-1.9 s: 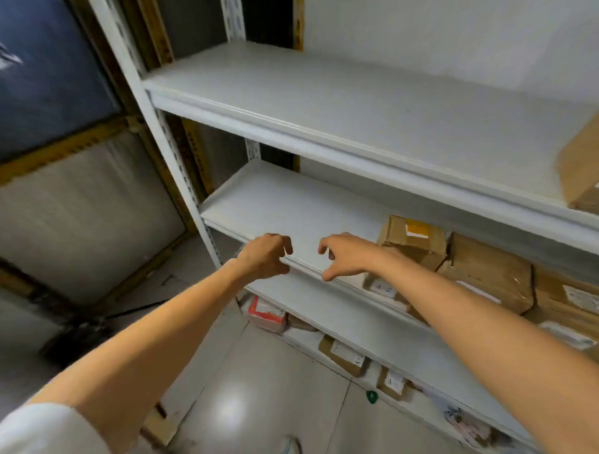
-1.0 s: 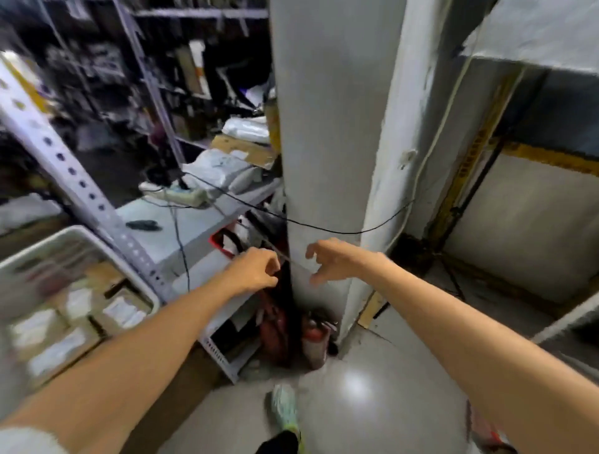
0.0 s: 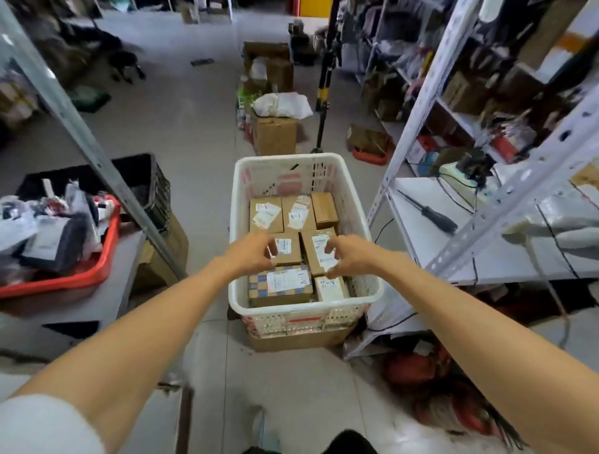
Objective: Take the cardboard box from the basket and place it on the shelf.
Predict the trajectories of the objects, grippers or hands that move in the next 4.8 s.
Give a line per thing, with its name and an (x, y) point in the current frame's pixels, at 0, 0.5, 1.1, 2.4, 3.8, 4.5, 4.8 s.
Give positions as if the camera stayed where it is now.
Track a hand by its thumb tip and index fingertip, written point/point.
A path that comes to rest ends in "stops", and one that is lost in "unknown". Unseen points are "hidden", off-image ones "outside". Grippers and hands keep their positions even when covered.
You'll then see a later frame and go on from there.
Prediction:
blue checkered cardboard box labeled A-1: (280, 285) (280, 285) (277, 279) (263, 148) (373, 276) outside hidden
left hand: (275, 264)/(275, 254) (277, 260)/(276, 252) (276, 286)/(271, 278) (270, 167)/(238, 149) (359, 285)/(355, 205) outside unknown
right hand: (325, 275)/(325, 250) (322, 263)/(320, 247) (299, 297)/(295, 265) (271, 186)/(290, 156) (413, 324)/(429, 324) outside unknown

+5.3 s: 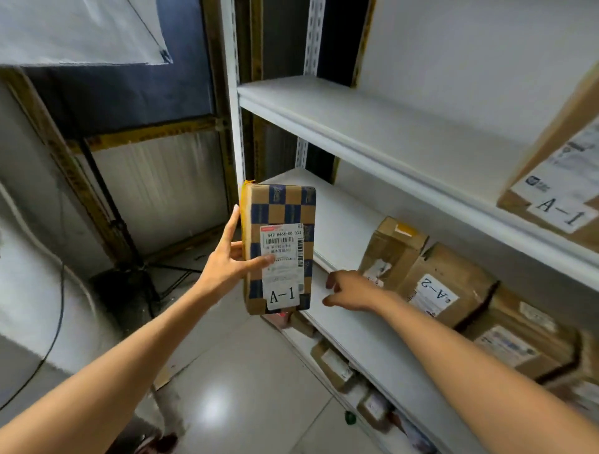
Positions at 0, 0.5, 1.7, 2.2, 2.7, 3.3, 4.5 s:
blue checkered cardboard box labeled A-1: (279, 248) (385, 120) (500, 111) (514, 112) hidden hidden hidden
left hand: (274, 256)/(235, 202) (365, 131)/(354, 79) (467, 131)/(475, 91) (303, 208)/(310, 197) (127, 272)/(111, 264) unknown
right hand: (323, 300)/(328, 285) (361, 265)/(369, 257) (419, 272)/(435, 267) (325, 228)/(339, 217) (172, 254)/(169, 239) outside unknown

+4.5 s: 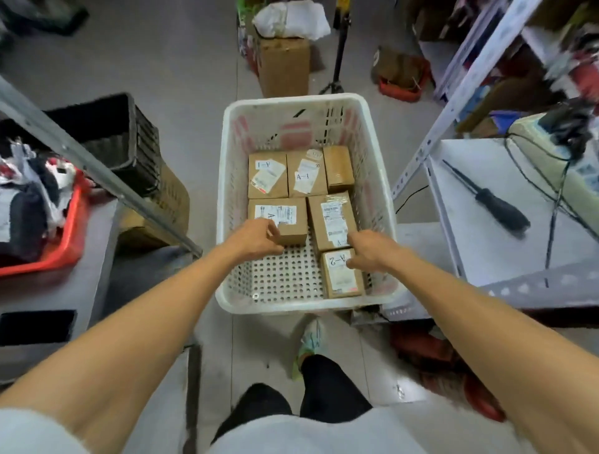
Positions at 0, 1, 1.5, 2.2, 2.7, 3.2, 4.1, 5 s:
small flat cardboard box labeled A-2: (342, 274) (337, 275) (334, 265) (323, 226) (323, 224) (294, 124) (352, 348) hidden
left hand: (285, 252)/(279, 237) (303, 262)/(298, 259) (283, 243)/(281, 242) (315, 230)/(301, 227) (321, 234)/(302, 215) (287, 141)/(267, 97) (320, 345)/(307, 172) unknown
right hand: (348, 261)/(351, 245) (330, 280)/(319, 281) (344, 284)/(311, 261) (324, 217)/(345, 218) (332, 234)/(336, 224) (308, 154)/(316, 127) (456, 403)/(487, 346) unknown

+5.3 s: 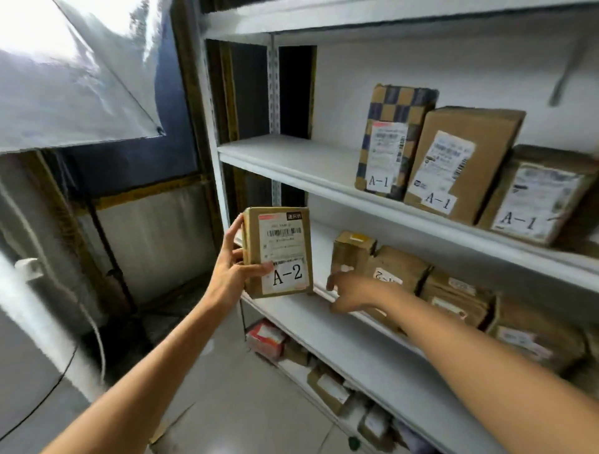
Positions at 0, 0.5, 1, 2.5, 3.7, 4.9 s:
small flat cardboard box labeled A-2: (278, 252) (299, 234) (294, 238) (313, 242) hidden hidden
left hand: (269, 270)/(245, 215) (298, 253)/(276, 212) (287, 253)/(283, 224) (265, 245)/(268, 237) unknown
right hand: (330, 308)/(327, 286) (340, 283)/(339, 265) (330, 277)/(330, 266) (284, 249)/(285, 241) unknown

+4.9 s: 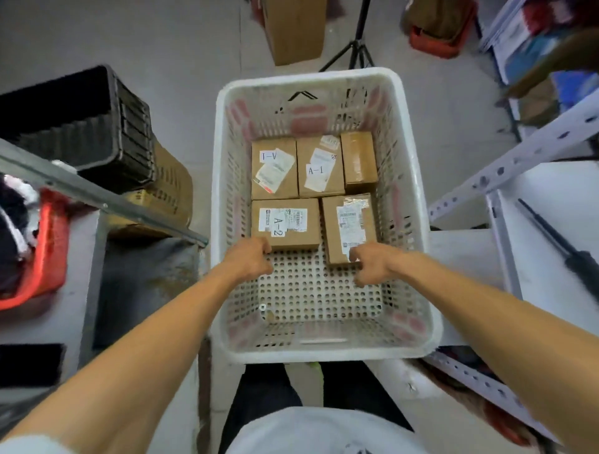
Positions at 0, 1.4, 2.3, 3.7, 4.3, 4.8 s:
medium brown cardboard box labeled A-2: (285, 223) (292, 249) (294, 244) (293, 186) (343, 339) outside
left hand: (270, 268)/(269, 249) (292, 236)/(276, 226) (287, 258)/(269, 238) (281, 212)/(249, 146) (307, 367)/(241, 203) unknown
right hand: (356, 280)/(351, 258) (295, 255)/(308, 256) (294, 248)/(306, 231) (287, 223)/(322, 153) (311, 403)/(511, 285) unknown

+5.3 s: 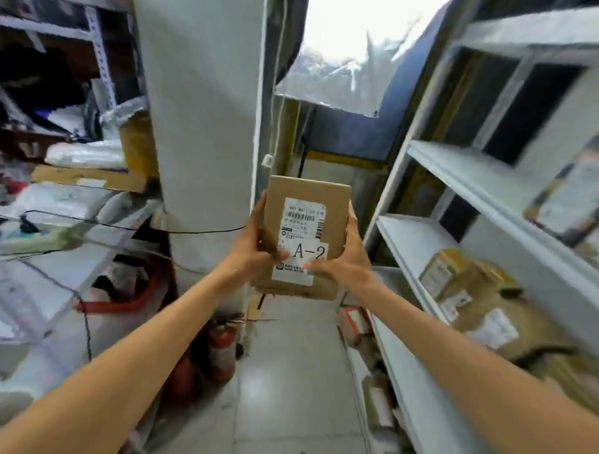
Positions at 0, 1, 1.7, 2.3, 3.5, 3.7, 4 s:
medium brown cardboard box labeled A-2: (303, 238) (411, 272) (398, 237) (414, 233) (432, 240) stops
left hand: (285, 257)/(268, 193) (384, 263)/(394, 212) (387, 229)/(391, 212) (404, 221)/(406, 211) (403, 230)/(413, 221) (383, 214)/(393, 210) (335, 211)/(340, 206)
right hand: (302, 268)/(345, 204) (395, 275)/(446, 252) (394, 233)/(433, 220) (410, 225)/(446, 208) (415, 235)/(429, 213) (398, 221)/(401, 207) (353, 218)/(349, 206)

